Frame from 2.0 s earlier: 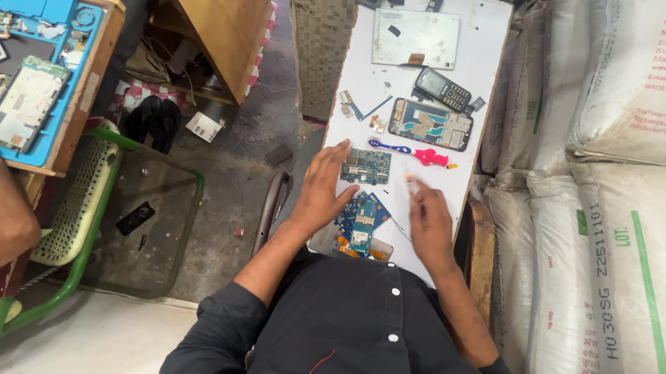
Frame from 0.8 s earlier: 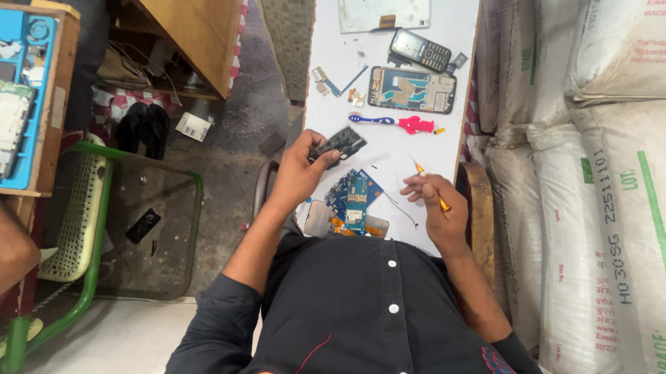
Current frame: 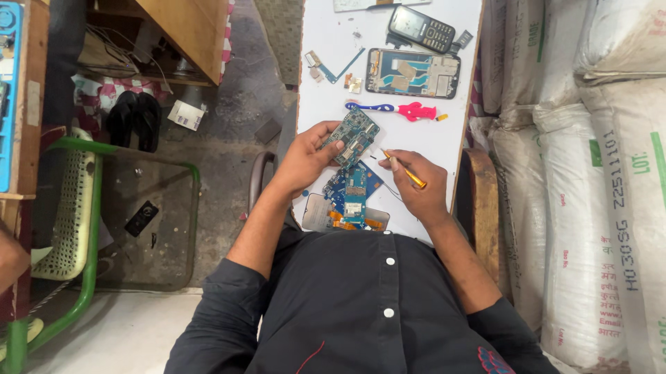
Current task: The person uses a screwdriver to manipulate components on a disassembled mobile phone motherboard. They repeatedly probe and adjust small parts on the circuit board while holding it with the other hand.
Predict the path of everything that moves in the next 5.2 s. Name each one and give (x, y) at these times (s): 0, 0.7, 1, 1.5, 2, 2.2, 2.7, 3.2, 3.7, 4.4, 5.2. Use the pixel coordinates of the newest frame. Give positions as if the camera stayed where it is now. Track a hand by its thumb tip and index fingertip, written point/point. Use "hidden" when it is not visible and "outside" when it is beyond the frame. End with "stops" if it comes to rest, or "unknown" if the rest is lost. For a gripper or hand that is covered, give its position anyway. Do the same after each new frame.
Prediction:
teal rectangular motherboard: (351, 138) (351, 139) (351, 140) (351, 142) (350, 143) (351, 144) (351, 143) (352, 145) (352, 143) (353, 151) (355, 154)
left hand: (343, 144)/(350, 129) (342, 146)/(349, 130) (344, 147)/(349, 129) (345, 149)/(350, 130) (343, 148)/(349, 130) (343, 148)/(350, 130) (343, 149)/(348, 131) (344, 152)/(351, 131) (344, 153)/(350, 132) (344, 167)/(351, 143) (347, 173)/(359, 150)
right hand: (393, 163)/(389, 153) (400, 161)/(393, 151) (402, 162)/(394, 149) (401, 162)/(393, 152) (403, 163)/(393, 152) (404, 164)/(393, 155) (411, 162)/(398, 153) (406, 161)/(397, 149) (405, 162)/(395, 151) (401, 161)/(395, 161) (395, 163)/(400, 154)

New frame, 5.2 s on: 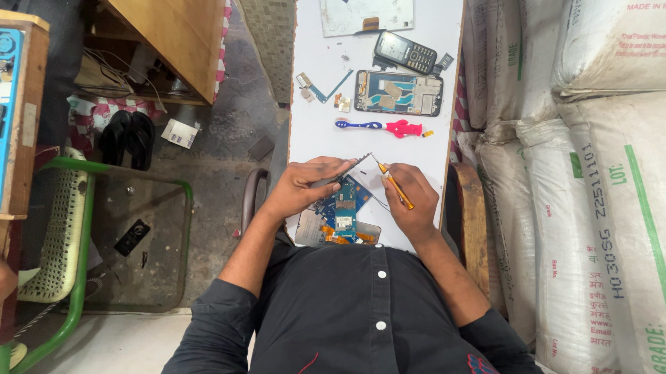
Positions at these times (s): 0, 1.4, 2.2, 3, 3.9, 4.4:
teal rectangular motherboard: (346, 171) (346, 175) (349, 171) (347, 163) (350, 178) (393, 188)
left hand: (339, 190)/(349, 167) (339, 194)/(353, 171) (334, 182)/(351, 165) (339, 178)/(348, 151) (330, 180)/(341, 143) (338, 174)/(339, 145)
right hand: (384, 179)/(389, 171) (385, 191)/(384, 169) (386, 186)/(387, 177) (383, 185)/(385, 180) (388, 193)/(386, 184) (412, 181)/(411, 172)

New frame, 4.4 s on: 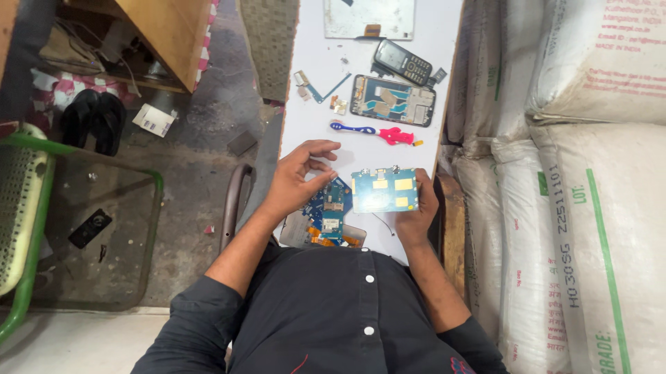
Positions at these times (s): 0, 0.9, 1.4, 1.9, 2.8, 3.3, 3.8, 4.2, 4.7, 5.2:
teal rectangular motherboard: (385, 191) (387, 144) (419, 204) (370, 149) (345, 171) (319, 154) (329, 156) (336, 156) stops
orange precision screwdriver: (387, 190) (394, 186) (393, 184) (391, 182) (387, 178) (376, 185) (398, 182) (396, 190) (400, 192) (401, 190)
left hand: (334, 175)/(337, 145) (333, 174)/(338, 155) (334, 173)/(338, 156) (323, 163)/(336, 159) (334, 185)/(342, 153) (319, 161)/(323, 142) (326, 161)/(325, 144) (332, 162)/(331, 141) (337, 159)/(333, 137) (331, 158)/(328, 145)
right hand: (404, 186)/(403, 177) (394, 182)/(394, 177) (401, 192)/(393, 181) (391, 184)/(391, 179) (382, 179)/(379, 174) (373, 188)/(373, 182) (407, 205)/(398, 164) (386, 217)/(396, 178) (389, 188)/(390, 181) (396, 187)/(387, 176)

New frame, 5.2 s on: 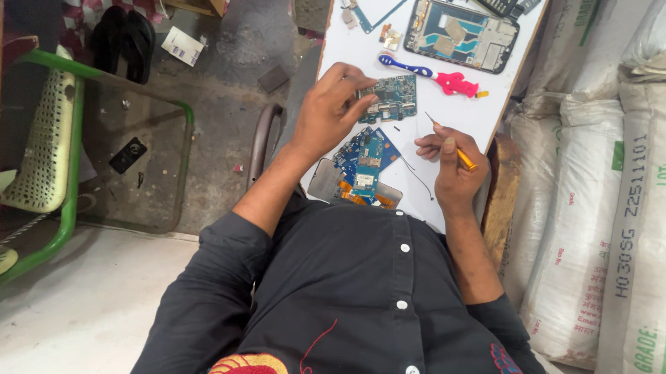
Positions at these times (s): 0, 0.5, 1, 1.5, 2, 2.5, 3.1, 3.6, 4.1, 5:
teal rectangular motherboard: (386, 100) (398, 67) stops
orange precision screwdriver: (454, 146) (434, 183) (406, 183) (433, 165) (419, 169) (422, 173) (435, 173) (461, 157) (427, 164) (443, 159)
narrow teal keypad circuit board: (367, 168) (367, 168) (367, 168) (386, 134) (390, 139) (391, 137) (406, 139) (424, 122) (395, 126) (395, 139)
dark blue circuit board with wire: (359, 156) (359, 156) (366, 153) (381, 121) (387, 124) (387, 128) (390, 134) (384, 158) stops
gray display panel with orange flex cable: (354, 190) (354, 190) (356, 190) (376, 165) (378, 167) (377, 171) (380, 169) (374, 174) stops
left hand: (375, 100)/(374, 83) (331, 195)/(353, 135) (329, 205)/(357, 146) (359, 176)/(366, 119) (371, 166)/(372, 124) (373, 163)/(371, 124) (375, 163)/(369, 124) (394, 126)/(383, 92) (391, 130)/(392, 104) (392, 149)/(401, 125)
right hand: (449, 142)/(438, 128) (417, 177)/(414, 165) (382, 203)/(391, 178) (403, 172)/(417, 159) (388, 179)/(407, 164) (388, 185)/(410, 167) (415, 166)/(426, 160) (443, 154)/(449, 150) (395, 162)/(411, 151) (405, 152)/(417, 141)

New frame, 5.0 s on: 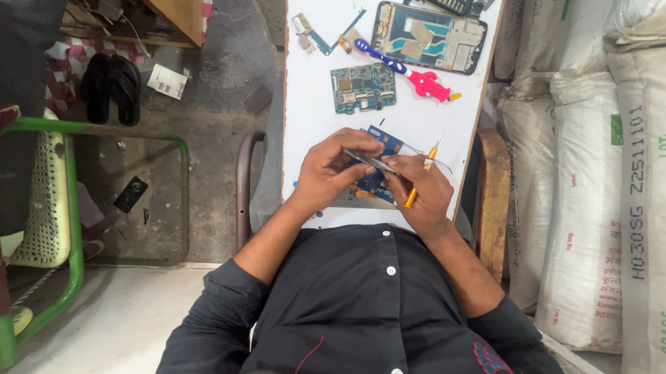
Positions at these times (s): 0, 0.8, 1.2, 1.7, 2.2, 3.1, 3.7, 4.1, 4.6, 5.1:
orange precision screwdriver: (421, 175) (418, 171) (412, 167) (406, 173) (405, 174) (401, 175) (402, 177) (406, 178) (405, 176) (404, 184)
narrow teal keypad circuit board: (370, 161) (363, 140) (363, 140) (366, 143) (366, 144) (366, 146) (364, 147) (365, 146) (365, 148) (365, 153)
left hand: (369, 171)/(373, 147) (356, 144)/(361, 116) (358, 142)/(354, 100) (360, 145)/(360, 104) (360, 146)/(361, 109) (360, 148)/(364, 116) (357, 149)/(362, 118) (358, 149)/(362, 117) (357, 151)/(363, 117) (359, 160)/(365, 114)
right hand: (384, 171)/(393, 161) (380, 166)/(387, 156) (374, 166)/(381, 158) (376, 168)/(376, 159) (375, 168)/(376, 159) (372, 170)/(370, 159) (374, 171)/(370, 159) (377, 168)/(374, 156) (377, 169)/(374, 156) (375, 174)/(373, 164)

